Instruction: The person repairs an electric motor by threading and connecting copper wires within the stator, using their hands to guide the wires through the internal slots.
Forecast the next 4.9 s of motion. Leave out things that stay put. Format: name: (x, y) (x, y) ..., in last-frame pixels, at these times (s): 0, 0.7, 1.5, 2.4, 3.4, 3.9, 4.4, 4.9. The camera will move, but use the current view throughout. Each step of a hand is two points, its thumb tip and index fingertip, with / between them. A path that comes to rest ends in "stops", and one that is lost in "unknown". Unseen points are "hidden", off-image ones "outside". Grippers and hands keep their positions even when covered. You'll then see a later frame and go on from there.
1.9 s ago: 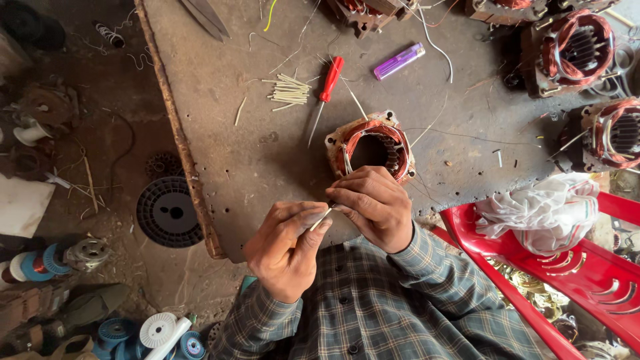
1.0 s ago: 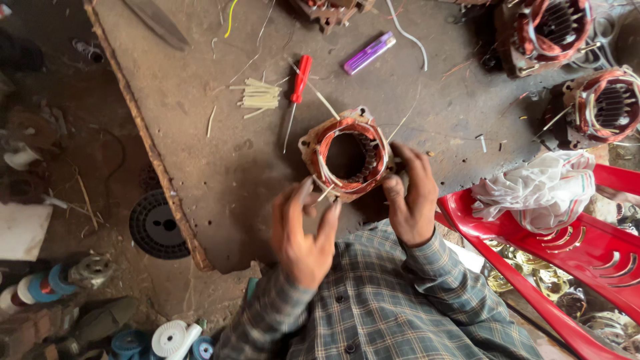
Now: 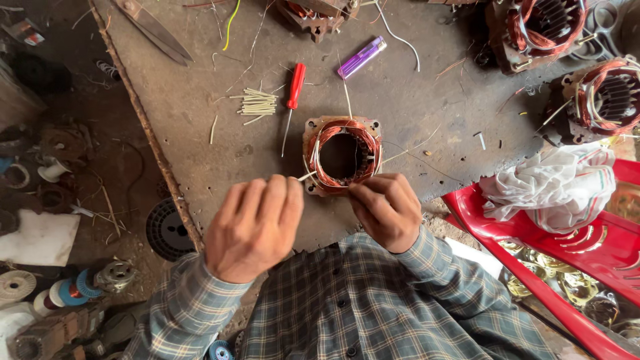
left hand: (295, 186)/(292, 173) (331, 194)/(325, 187) (325, 176)/(330, 163) (331, 181)/(329, 173) (326, 191)/(324, 176) (332, 191)/(322, 185) (334, 194)/(325, 188) (328, 193)/(319, 187)
right hand: (351, 191)/(356, 180) (360, 194)/(359, 175) (333, 185)/(341, 164) (340, 188)/(347, 172) (340, 193)/(342, 179) (342, 196)/(339, 181) stops

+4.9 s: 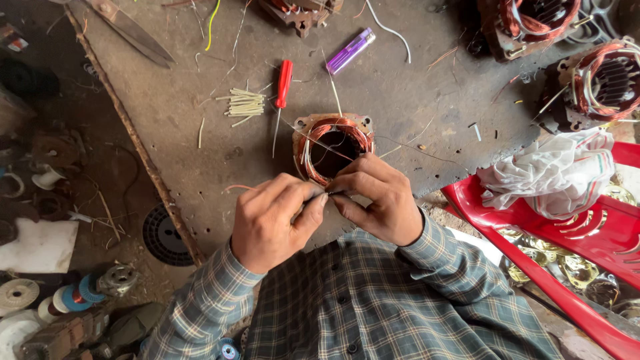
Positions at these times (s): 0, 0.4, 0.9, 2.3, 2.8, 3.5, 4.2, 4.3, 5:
left hand: (324, 196)/(314, 191) (320, 196)/(315, 184) (325, 198)/(315, 192) (317, 202)/(305, 196) (319, 215)/(312, 210) (320, 214)/(313, 210) (323, 214)/(327, 192) (322, 211)/(322, 191) (328, 215)/(316, 190)

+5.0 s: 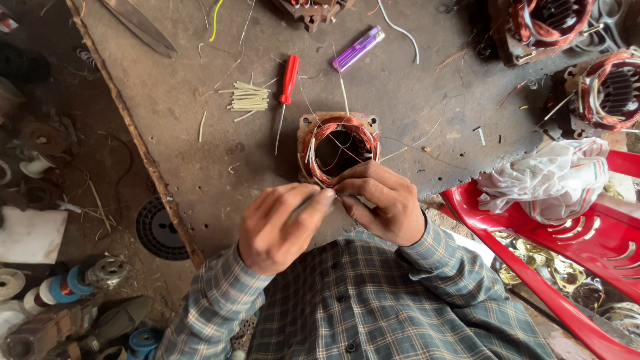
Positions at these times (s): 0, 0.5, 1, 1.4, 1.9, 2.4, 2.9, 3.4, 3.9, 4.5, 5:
copper-wound motor stator: (338, 150) (338, 150) (338, 150) (338, 150) (338, 150) (338, 150) (338, 150) (338, 150) (338, 150) (322, 149) (327, 151)
left hand: (331, 212)/(320, 187) (333, 195)/(316, 195) (317, 193)/(318, 172) (317, 186)/(319, 177) (323, 187)/(325, 177) (334, 192)/(335, 178) (314, 189)/(313, 194) (313, 168)/(304, 166) (330, 243)/(305, 206) (335, 177)/(321, 167) (250, 133)/(248, 124)
right hand: (343, 198)/(342, 187) (342, 201)/(342, 189) (339, 207)/(332, 188) (346, 203)/(343, 190) (354, 200)/(356, 189) (356, 198)/(357, 182) (354, 204)/(349, 187) (340, 199)/(329, 180) (410, 141)/(407, 112) (371, 189)/(371, 176) (368, 200)/(369, 197)

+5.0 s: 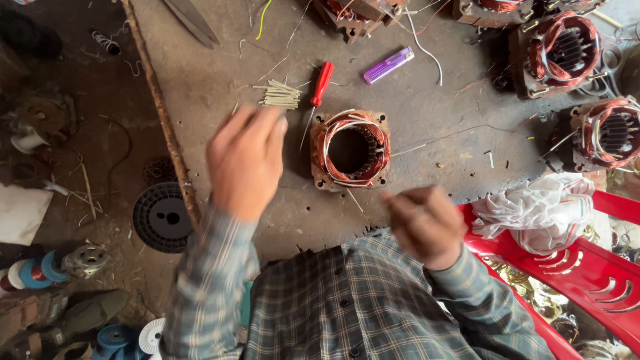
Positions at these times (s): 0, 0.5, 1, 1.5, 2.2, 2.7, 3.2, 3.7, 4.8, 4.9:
short cream insulating sleeve: hidden hidden (335, 172) (351, 169) (254, 255) (266, 268) (283, 246) (308, 221) hidden hidden
left hand: (281, 122)/(281, 113) (272, 117)/(267, 116) (332, 176)/(330, 167) (352, 173)/(348, 163) (265, 248)/(249, 240) (273, 268)/(257, 252) (289, 249)/(271, 233) (310, 223)/(297, 212) (322, 190)/(320, 171) (325, 191)/(327, 170)
right hand: (383, 200)/(387, 196) (350, 174)/(360, 164) (352, 194)/(361, 162) (370, 203)/(374, 159) (312, 216)/(313, 202) (306, 242)/(298, 226) (306, 246)/(303, 221) (315, 227)/(314, 195) (360, 164)/(362, 151) (359, 164)/(360, 151)

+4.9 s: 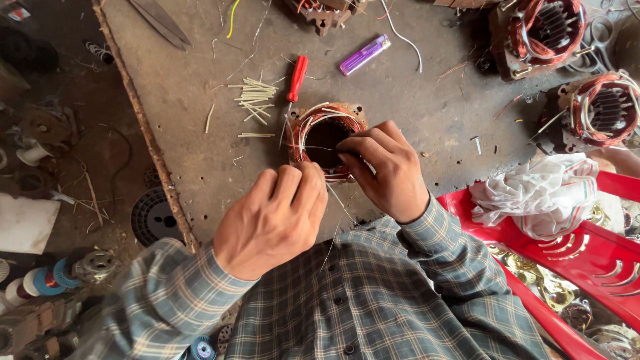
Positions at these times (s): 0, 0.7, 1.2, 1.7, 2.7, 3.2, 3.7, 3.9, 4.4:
left hand: (306, 187)/(305, 166) (329, 146)/(325, 137) (323, 150)/(324, 139) (316, 157)/(313, 146) (328, 179)/(318, 182) (323, 154)/(316, 148) (331, 186)/(326, 175) (332, 182)/(325, 174) (314, 153)/(310, 150)
right hand: (343, 158)/(343, 145) (336, 171)/(343, 142) (338, 166)/(344, 148) (338, 169)/(345, 150) (342, 171)/(339, 159) stops

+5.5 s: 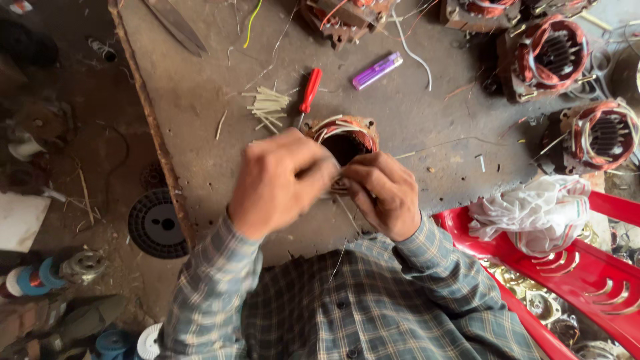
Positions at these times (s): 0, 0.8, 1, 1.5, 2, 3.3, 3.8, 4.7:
short cream insulating sleeve: hidden hidden hidden hidden (279, 173) (281, 269) (319, 238) hidden
left hand: (339, 181)/(334, 178) (263, 115)/(261, 111) (266, 130)/(268, 123) (267, 134)/(270, 129) (278, 186)/(273, 176) (286, 274)/(272, 260) (325, 249)/(309, 240) (353, 200)/(351, 189)
right hand: (347, 180)/(346, 168) (350, 175)/(352, 169) (361, 173)/(368, 167) (372, 207)/(358, 198) (339, 231)/(341, 218) (299, 267)/(300, 242) (333, 287)/(340, 226) (366, 185)/(353, 163)

